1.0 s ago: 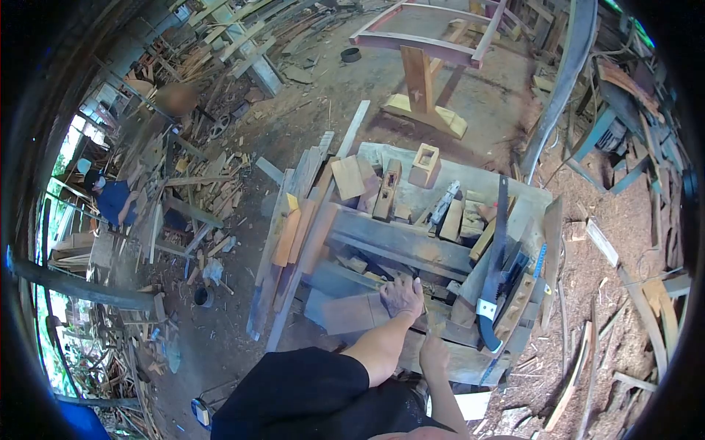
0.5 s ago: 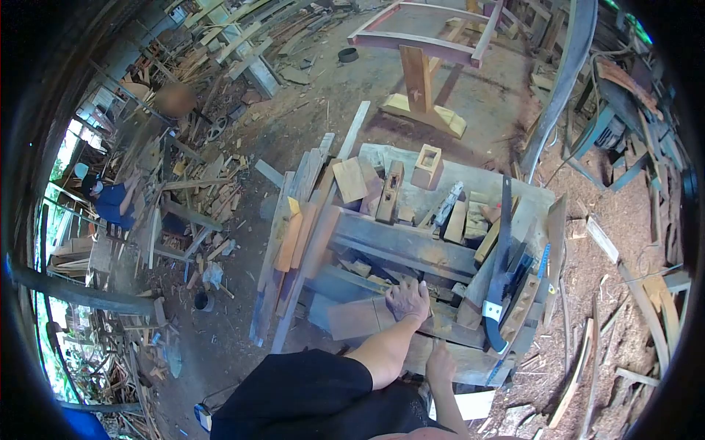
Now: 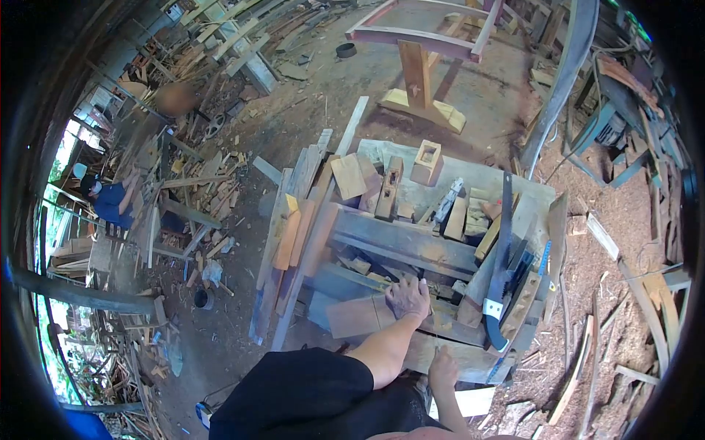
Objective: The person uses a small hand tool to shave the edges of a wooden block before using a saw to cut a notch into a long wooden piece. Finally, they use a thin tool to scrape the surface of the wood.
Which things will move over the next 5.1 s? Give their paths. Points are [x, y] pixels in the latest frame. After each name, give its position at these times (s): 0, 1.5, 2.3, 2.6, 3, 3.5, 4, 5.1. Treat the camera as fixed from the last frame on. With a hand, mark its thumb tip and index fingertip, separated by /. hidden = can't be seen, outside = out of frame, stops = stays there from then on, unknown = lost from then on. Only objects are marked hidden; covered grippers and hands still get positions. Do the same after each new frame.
thin metal file: [433, 327] [433, 320] [433, 309] [434, 314] [433, 319] [438, 326] [437, 311] [435, 316]

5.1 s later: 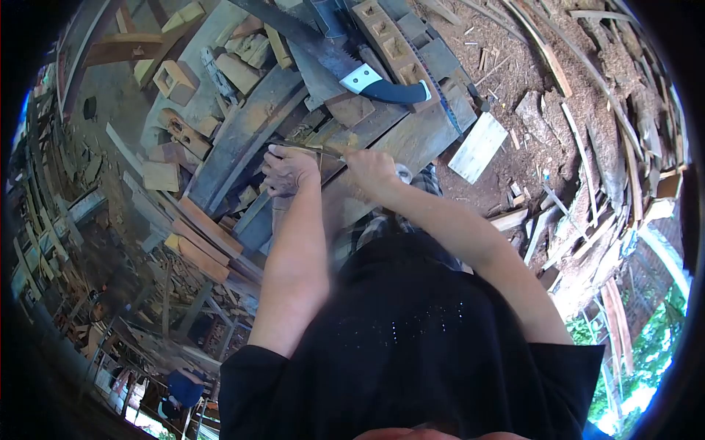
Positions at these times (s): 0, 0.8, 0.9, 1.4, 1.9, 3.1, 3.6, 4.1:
flat reddish-brown wooden block: [282, 209] [282, 209] [283, 208] [282, 206] [281, 209] [298, 203] [307, 210] [294, 214]
thin metal file: [325, 154] [323, 153] [337, 158] [315, 150] [329, 156] [357, 156] [349, 165] [339, 162]
left hand: [272, 149]/[270, 158] [272, 149]/[271, 157] [271, 149]/[271, 157] [272, 150]/[271, 158] [272, 148]/[270, 156] [309, 169]/[272, 158] [319, 174]/[287, 157] [293, 148]/[287, 149]
right hand: [361, 173]/[361, 162] [355, 177]/[356, 163] [361, 179]/[363, 165] [355, 170]/[353, 160] [364, 173]/[363, 163] [386, 174]/[390, 166] [380, 181]/[381, 170] [377, 183]/[380, 177]

